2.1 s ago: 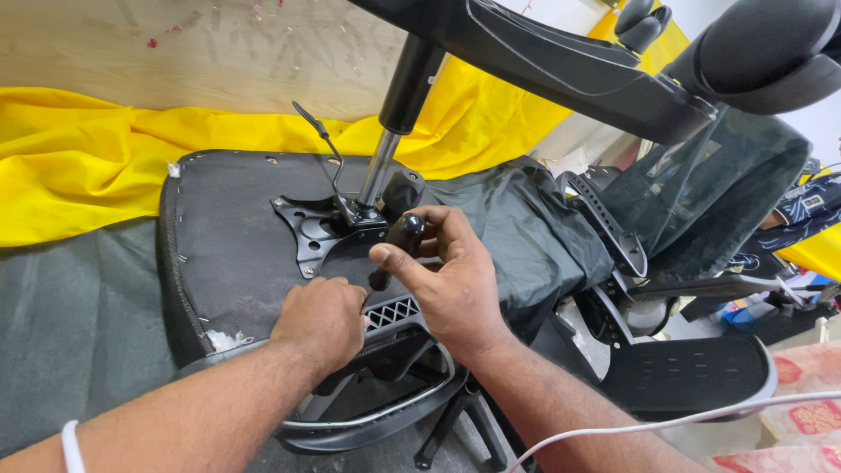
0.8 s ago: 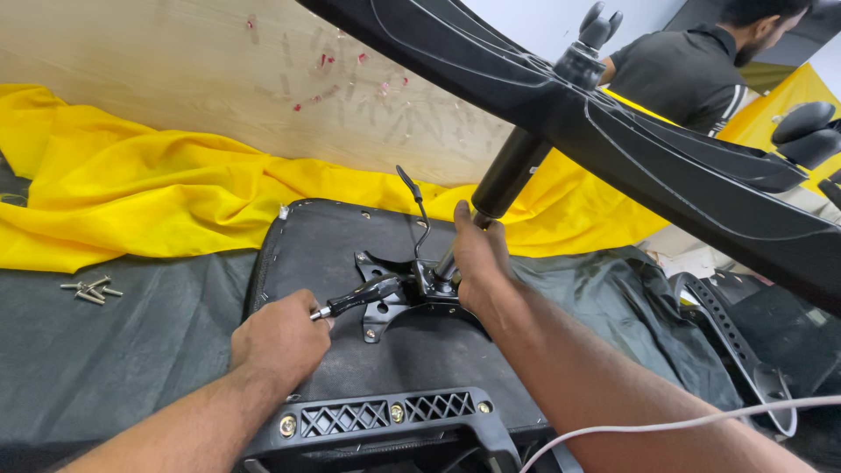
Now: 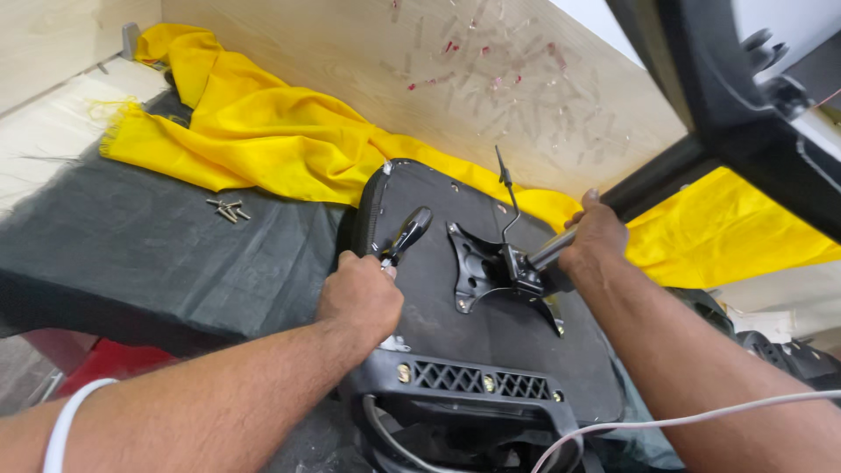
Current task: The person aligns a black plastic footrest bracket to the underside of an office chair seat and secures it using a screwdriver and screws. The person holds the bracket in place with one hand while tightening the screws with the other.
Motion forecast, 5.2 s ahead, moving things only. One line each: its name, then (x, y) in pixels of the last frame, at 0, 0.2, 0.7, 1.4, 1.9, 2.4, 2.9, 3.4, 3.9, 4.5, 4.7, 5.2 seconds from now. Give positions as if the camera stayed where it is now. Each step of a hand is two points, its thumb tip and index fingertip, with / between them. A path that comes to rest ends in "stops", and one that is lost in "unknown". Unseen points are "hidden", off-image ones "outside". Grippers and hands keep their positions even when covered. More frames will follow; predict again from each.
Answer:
black office chair seat with column and wheeled base: (493, 279) (511, 282) (577, 339) (693, 305) (608, 249) (596, 256) (591, 271) (548, 287) (550, 265) stops
black-handled screwdriver: (403, 240) (429, 250) (458, 186) (542, 236) (568, 287) (495, 263) (466, 322) (418, 308) (441, 352) (654, 384) (723, 388) outside
left hand: (392, 271)/(376, 280) (420, 285)/(406, 298) (455, 225)/(438, 226) (546, 277)/(530, 301) (563, 317)/(574, 354) (512, 297)/(521, 322) (461, 341)/(466, 364) (406, 334)/(402, 357) (451, 400)/(448, 420) (603, 395)/(586, 395) (659, 392)/(650, 389) (784, 403)/(772, 404)
right hand: (596, 194)/(588, 209) (635, 175)/(629, 200) (727, 191)/(720, 216) outside (744, 87)/(740, 108) (703, 106)/(709, 126) (629, 147)/(651, 145) (581, 191)/(589, 197) (453, 372)/(448, 369) (651, 382)/(637, 393) (719, 387)/(704, 394) (838, 398)/(821, 401)

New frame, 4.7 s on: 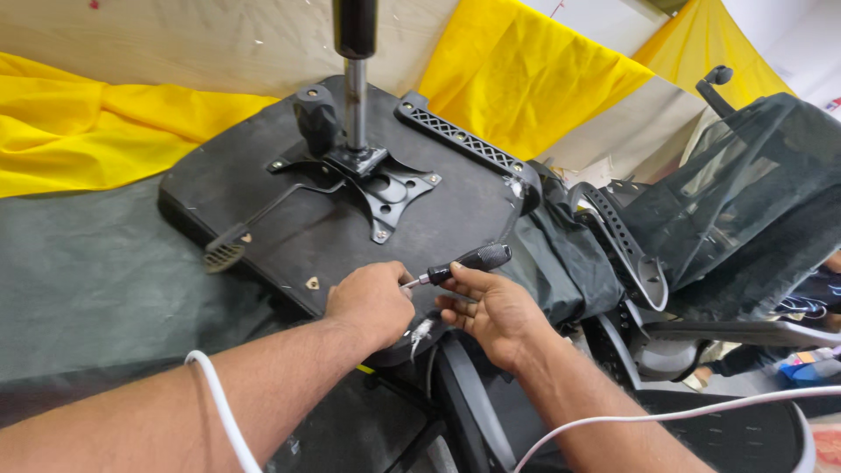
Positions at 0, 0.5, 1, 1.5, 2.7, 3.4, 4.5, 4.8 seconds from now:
black-handled screwdriver: (460, 265) (554, 241) (601, 214) (614, 224) (627, 223) (636, 206) (176, 242) (167, 234)
black plastic lattice armrest bracket: (615, 234) (615, 234) (615, 234) (615, 234) (671, 208) (677, 213) (316, 304) (304, 311)
left hand: (407, 289)/(407, 287) (517, 259)/(514, 262) (581, 241)/(577, 246) (605, 248)/(607, 251) (609, 245)/(611, 249) (617, 225)/(598, 251) (241, 259)/(235, 298) (248, 250)/(228, 284)
right hand: (457, 265)/(451, 275) (550, 242)/(543, 247) (613, 223)/(600, 230) (627, 243)/(625, 240) (687, 205)/(680, 212) (706, 201)/(700, 226) (333, 312)/(348, 291) (320, 282)/(319, 289)

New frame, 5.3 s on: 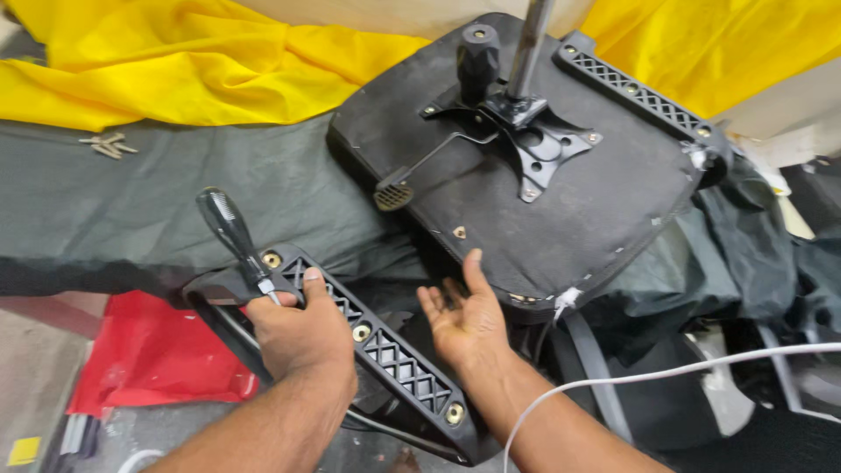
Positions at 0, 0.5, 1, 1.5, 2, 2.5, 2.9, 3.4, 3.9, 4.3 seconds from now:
black office chair seat with column and wheeled base: (515, 145) (506, 148) (493, 150) (511, 151) (517, 162) stops
black-handled screwdriver: (236, 240) (233, 244) (290, 220) (253, 237) (150, 275) (38, 285) outside outside outside outside
black plastic lattice armrest bracket: (361, 334) (384, 321) (404, 311) (358, 339) (305, 352) (231, 367) (173, 372) (101, 404) (77, 411) (65, 418)
first bunch of metal screws: (104, 146) (104, 146) (104, 146) (104, 146) (104, 146) (104, 146) (104, 146) (73, 247) (25, 251) (18, 252)
left hand: (314, 275)/(293, 306) (307, 252)/(302, 283) (342, 231)/(347, 257) (312, 259)/(317, 292) (219, 286)/(229, 323) (122, 294)/(146, 323) (31, 301)/(71, 326) outside outside outside
right hand: (482, 254)/(462, 272) (523, 255)/(496, 258) (568, 266)/(510, 274) (547, 257)/(505, 256) (511, 276)/(466, 289) (313, 281)/(315, 287) (150, 280)/(146, 254) (122, 235)/(126, 221) (107, 246)/(89, 234) (94, 245)/(78, 232)

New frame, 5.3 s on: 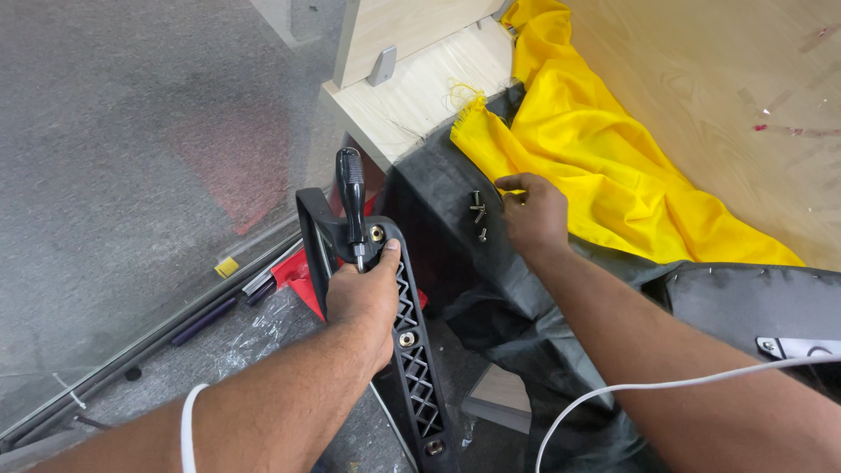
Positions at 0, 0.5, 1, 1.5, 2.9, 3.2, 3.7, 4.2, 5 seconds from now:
black-handled screwdriver: (352, 205) (353, 205) (347, 208) (361, 193) (306, 186) (316, 189) (303, 201) (302, 200) (290, 196)
black plastic lattice armrest bracket: (406, 339) (411, 339) (404, 340) (425, 326) (389, 304) (401, 307) (381, 323) (384, 322) (379, 315)
first bunch of metal screws: (514, 196) (481, 232) (498, 219) (501, 207) (415, 121) stops
second bunch of metal screws: (478, 208) (478, 208) (478, 208) (478, 208) (478, 208) (474, 200) (471, 195) (470, 191) (453, 125)
left hand: (394, 244)/(392, 269) (397, 245)/(392, 254) (389, 246)/(387, 271) (408, 232)/(408, 252) (359, 217)/(359, 241) (369, 217)/(363, 236) (354, 232)/(355, 253) (354, 229)/(353, 248) (345, 224)/(347, 246)
right hand: (503, 196)/(499, 186) (475, 245)/(475, 234) (483, 226)/(492, 216) (499, 215)/(503, 204) (494, 186)/(501, 181) (458, 212)/(466, 185) (459, 204)/(456, 190) (461, 200)/(456, 186) (452, 127)/(449, 116)

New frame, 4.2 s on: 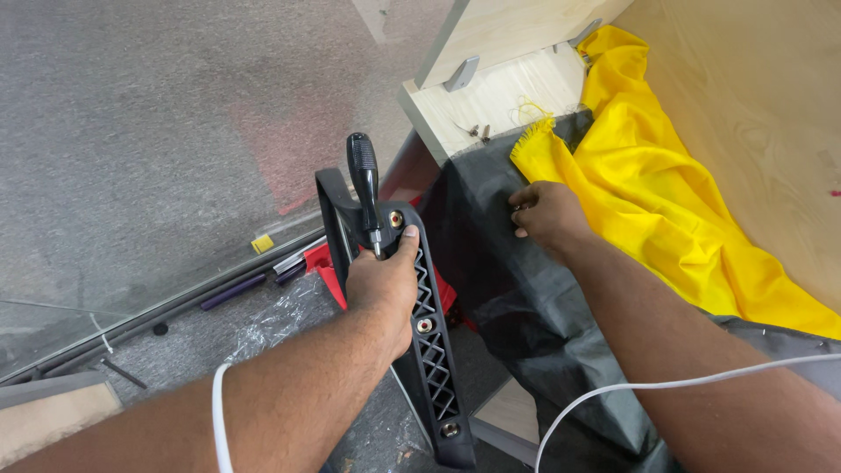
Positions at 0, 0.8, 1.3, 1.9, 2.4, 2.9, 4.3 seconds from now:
black office chair seat with column and wheeled base: (802, 352) (802, 352) (802, 352) (802, 352) (802, 352) (802, 352) outside
black-handled screwdriver: (367, 191) (356, 185) (367, 193) (431, 214) (678, 393) outside outside
black plastic lattice armrest bracket: (426, 326) (422, 318) (427, 327) (491, 371) outside outside outside
second bunch of metal screws: (520, 206) (519, 139) (509, 110) stops
left hand: (413, 228)/(405, 247) (405, 222)/(401, 244) (416, 228)/(411, 236) (484, 260)/(473, 279) (709, 472)/outside outside outside
right hand: (517, 215)/(513, 200) (520, 140)/(519, 128) (519, 129)/(519, 116) (529, 299)/(527, 281) outside outside outside

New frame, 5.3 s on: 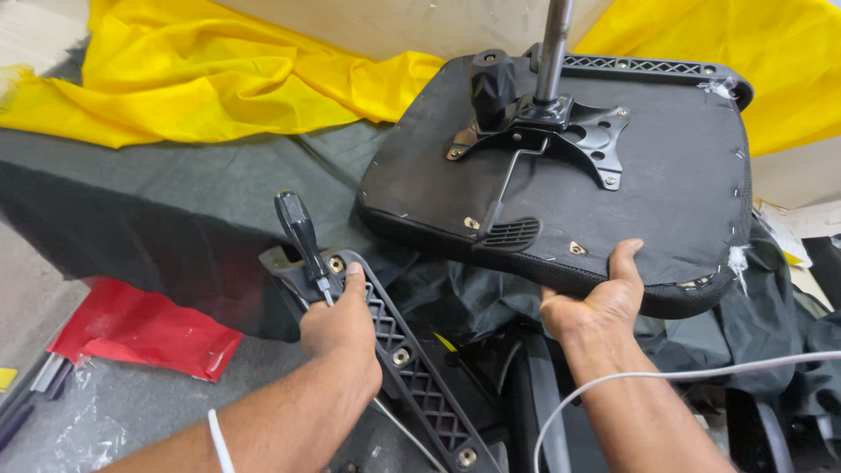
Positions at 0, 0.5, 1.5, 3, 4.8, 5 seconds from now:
black office chair seat with column and wheeled base: (552, 158) (538, 106) (535, 134) (533, 77) stops
black-handled screwdriver: (304, 240) (256, 205) (300, 196) (363, 216) (401, 235) (414, 225)
black plastic lattice armrest bracket: (399, 356) (347, 288) (388, 314) (489, 241) (522, 256) (530, 251)
left hand: (355, 267)/(363, 298) (303, 217)/(302, 251) (354, 221)/(362, 258) (396, 218)/(425, 232) (433, 226)/(467, 251) (445, 223)/(479, 241)
right hand: (639, 231)/(600, 229) (684, 165)/(637, 171) (623, 235)/(577, 249) (586, 314)/(595, 281) unknown

